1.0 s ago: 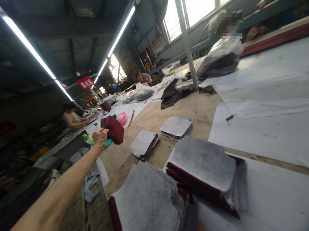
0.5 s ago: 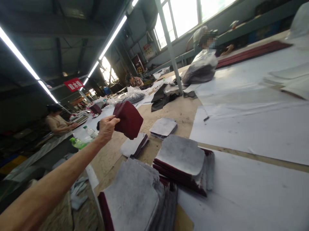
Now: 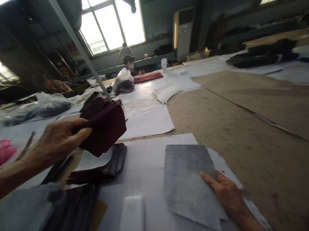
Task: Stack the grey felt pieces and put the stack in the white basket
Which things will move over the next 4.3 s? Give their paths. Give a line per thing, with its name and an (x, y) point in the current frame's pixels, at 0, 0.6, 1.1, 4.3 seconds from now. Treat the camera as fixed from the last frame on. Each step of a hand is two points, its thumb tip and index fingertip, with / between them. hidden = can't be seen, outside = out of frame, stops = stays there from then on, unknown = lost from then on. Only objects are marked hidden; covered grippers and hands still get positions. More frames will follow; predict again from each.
stack of grey felt pieces with maroon backing: (104, 127) (183, 153) (197, 173) (190, 205)
stack of grey felt pieces with notched corners: (191, 181) (233, 192) stops
left hand: (91, 130)/(92, 126) (174, 167)/(177, 164) (192, 183)/(189, 173) (159, 215)/(144, 173)
right hand: (204, 171)/(202, 171) (230, 184)/(223, 179) (198, 176)/(192, 171) (204, 217)/(196, 203)

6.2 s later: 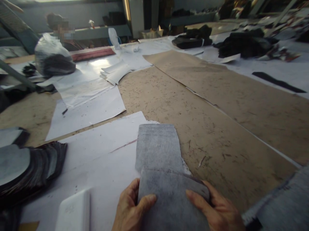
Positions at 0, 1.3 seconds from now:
stack of grey felt pieces with maroon backing: (172, 200) (169, 184)
left hand: (155, 194)/(153, 183) (150, 179)/(151, 168)
right hand: (189, 186)/(188, 184) (172, 137)/(175, 124)

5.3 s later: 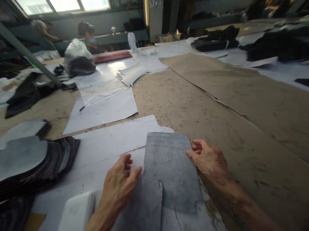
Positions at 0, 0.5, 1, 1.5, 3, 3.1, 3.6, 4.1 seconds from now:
stack of grey felt pieces with notched corners: (171, 171) (171, 171) (170, 171) (183, 166) (180, 168) (179, 168) (179, 168) (178, 166)
left hand: (136, 166)/(130, 157) (147, 156)/(142, 148) (147, 156)/(141, 148) (162, 146)/(159, 141) (163, 137)/(161, 139) (162, 137)/(161, 140) (161, 137)/(161, 138) (150, 163)/(151, 149)

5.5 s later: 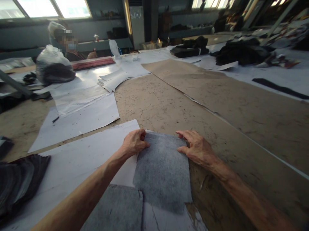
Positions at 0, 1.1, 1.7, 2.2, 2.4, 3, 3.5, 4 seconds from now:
left hand: (147, 144)/(146, 140) (144, 145)/(141, 150) (143, 146)/(141, 151) (143, 146)/(140, 151) (142, 146)/(140, 151) (143, 146)/(142, 150) (135, 153)/(138, 148) (117, 173)/(118, 162)
right hand: (181, 148)/(176, 134) (185, 151)/(188, 157) (185, 154)/(186, 158) (185, 156)/(187, 160) (185, 155)/(188, 160) (185, 155)/(187, 160) (187, 167)/(185, 156) (186, 186)/(182, 175)

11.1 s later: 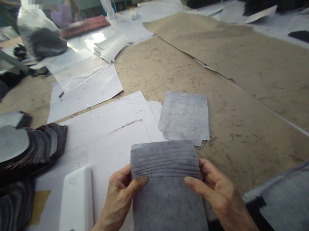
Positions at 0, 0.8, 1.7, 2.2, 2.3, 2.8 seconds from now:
stack of grey felt pieces with maroon backing: (167, 187) (152, 182) (147, 177) stops
left hand: (146, 177)/(148, 168) (130, 177)/(124, 165) (125, 171)/(122, 154) (130, 154)/(123, 142) (131, 153)/(122, 144) (133, 156)/(132, 150)

